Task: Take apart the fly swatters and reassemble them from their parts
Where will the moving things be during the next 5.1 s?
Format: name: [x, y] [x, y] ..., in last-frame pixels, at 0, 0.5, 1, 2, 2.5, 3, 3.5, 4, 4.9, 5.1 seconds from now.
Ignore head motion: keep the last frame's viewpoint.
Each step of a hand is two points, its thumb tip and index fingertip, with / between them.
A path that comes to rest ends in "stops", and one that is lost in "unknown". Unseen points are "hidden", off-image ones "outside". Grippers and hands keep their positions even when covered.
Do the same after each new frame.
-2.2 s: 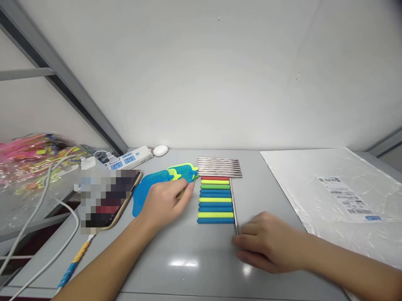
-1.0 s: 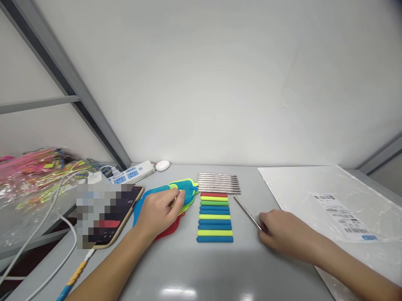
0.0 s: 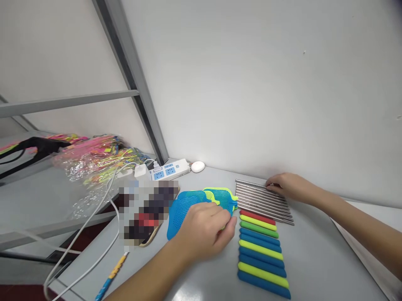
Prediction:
metal telescopic rod: [259, 185] [261, 187] [261, 185] [261, 185] [261, 185] [261, 185] [261, 185] [256, 184] [345, 272] outside
blue mesh swatter head: [186, 207] [186, 207] [186, 207] [186, 207] [186, 207] [186, 207] [188, 204] [189, 204] [180, 213] [184, 211]
left hand: [232, 219]/[222, 234] [232, 219]/[221, 233] [235, 225]/[224, 236] outside outside/[228, 252] [231, 300]/[226, 253] [206, 211]/[204, 196] [201, 203]/[204, 201] [205, 212]/[207, 215] [206, 211]/[206, 215]
right hand: [270, 186]/[268, 190] [272, 188]/[270, 193] [303, 217]/[294, 209] outside/[327, 279] outside/[324, 286] outside/[321, 286] [312, 235]/[303, 237] [252, 181]/[251, 184] unknown

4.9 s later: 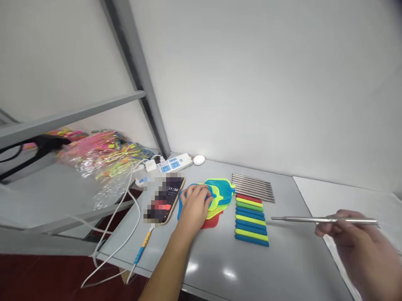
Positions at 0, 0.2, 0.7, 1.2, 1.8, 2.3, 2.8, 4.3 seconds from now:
metal telescopic rod: [303, 228] [327, 250] [316, 244] [325, 273] [323, 271] [320, 267] [335, 270] [310, 253]
blue mesh swatter head: [190, 199] [193, 198] [218, 261] [215, 261] [207, 253] stops
blue handle grip: [252, 240] [252, 240] [252, 240] [252, 240] [256, 240] [253, 246] [267, 254] [267, 251]
left hand: [210, 198]/[212, 199] [211, 197]/[211, 199] [236, 223]/[231, 224] [234, 222]/[231, 224] [256, 249]/[258, 244] [257, 251]/[258, 244] [278, 264]/[278, 254] [280, 260]/[284, 257]

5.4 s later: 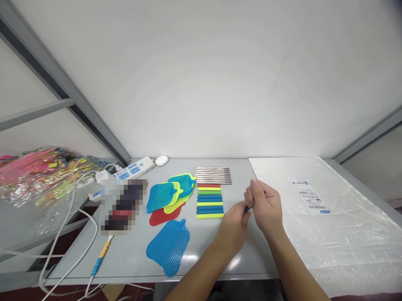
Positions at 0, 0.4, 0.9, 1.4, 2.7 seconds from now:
metal telescopic rod: [252, 203] [250, 203] [246, 201] [252, 203] [240, 261]
blue handle grip: [245, 210] [241, 213] [239, 212] [242, 212] [207, 274]
left hand: [246, 213]/[254, 205] [240, 217]/[244, 206] [239, 217]/[243, 207] [241, 219]/[246, 208] [186, 282]/[189, 294]
right hand: [253, 182]/[254, 202] [245, 185]/[249, 204] [239, 186]/[242, 204] [249, 186]/[251, 201] [242, 260]/[235, 250]

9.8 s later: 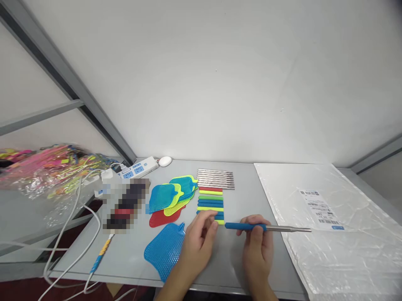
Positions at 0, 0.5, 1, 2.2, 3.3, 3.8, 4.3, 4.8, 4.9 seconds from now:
metal telescopic rod: [280, 228] [228, 227] [210, 246] [217, 251] [218, 249] [218, 252] [219, 252] [217, 258] [218, 260]
blue mesh swatter head: [165, 249] [173, 247] [181, 260] [177, 252] [181, 243] [182, 242] [184, 245] [173, 249] [173, 248]
blue handle grip: [245, 227] [235, 240] [225, 259] [238, 261] [237, 259] [237, 261] [238, 260] [236, 265] [235, 266]
left hand: [218, 223]/[217, 215] [181, 251]/[180, 237] [192, 275]/[188, 243] [176, 257]/[173, 239] [179, 251]/[174, 235] [179, 254]/[176, 238] [180, 259]/[180, 244] [156, 258]/[152, 244] [157, 259]/[156, 243]
right hand: [258, 226]/[250, 224] [225, 237]/[221, 228] [215, 257]/[212, 254] [232, 263]/[230, 253] [234, 261]/[232, 253] [233, 263]/[231, 256] [234, 263]/[232, 257] [234, 270]/[230, 261] [235, 272]/[229, 262]

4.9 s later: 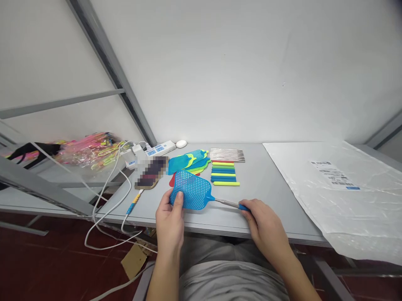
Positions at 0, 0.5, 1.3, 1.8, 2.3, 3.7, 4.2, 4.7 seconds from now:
metal telescopic rod: [230, 204] [231, 209] [233, 209] [234, 199] [233, 201] [213, 220] [214, 223] [220, 220]
blue mesh swatter head: [192, 191] [190, 196] [192, 192] [197, 179] [192, 182] [172, 199] [180, 203] [164, 199]
left hand: [179, 193]/[177, 188] [183, 197]/[182, 195] [209, 199]/[211, 199] [220, 188]/[226, 187] [221, 195]/[224, 191] [194, 209]/[211, 206] [202, 215]/[220, 216] [179, 210]/[198, 207]
right hand: [246, 211]/[240, 206] [247, 217]/[236, 207] [244, 216]/[237, 211] [242, 207]/[238, 204] [242, 210]/[235, 205] [216, 226]/[208, 217] [215, 225]/[208, 223] [223, 228]/[219, 227]

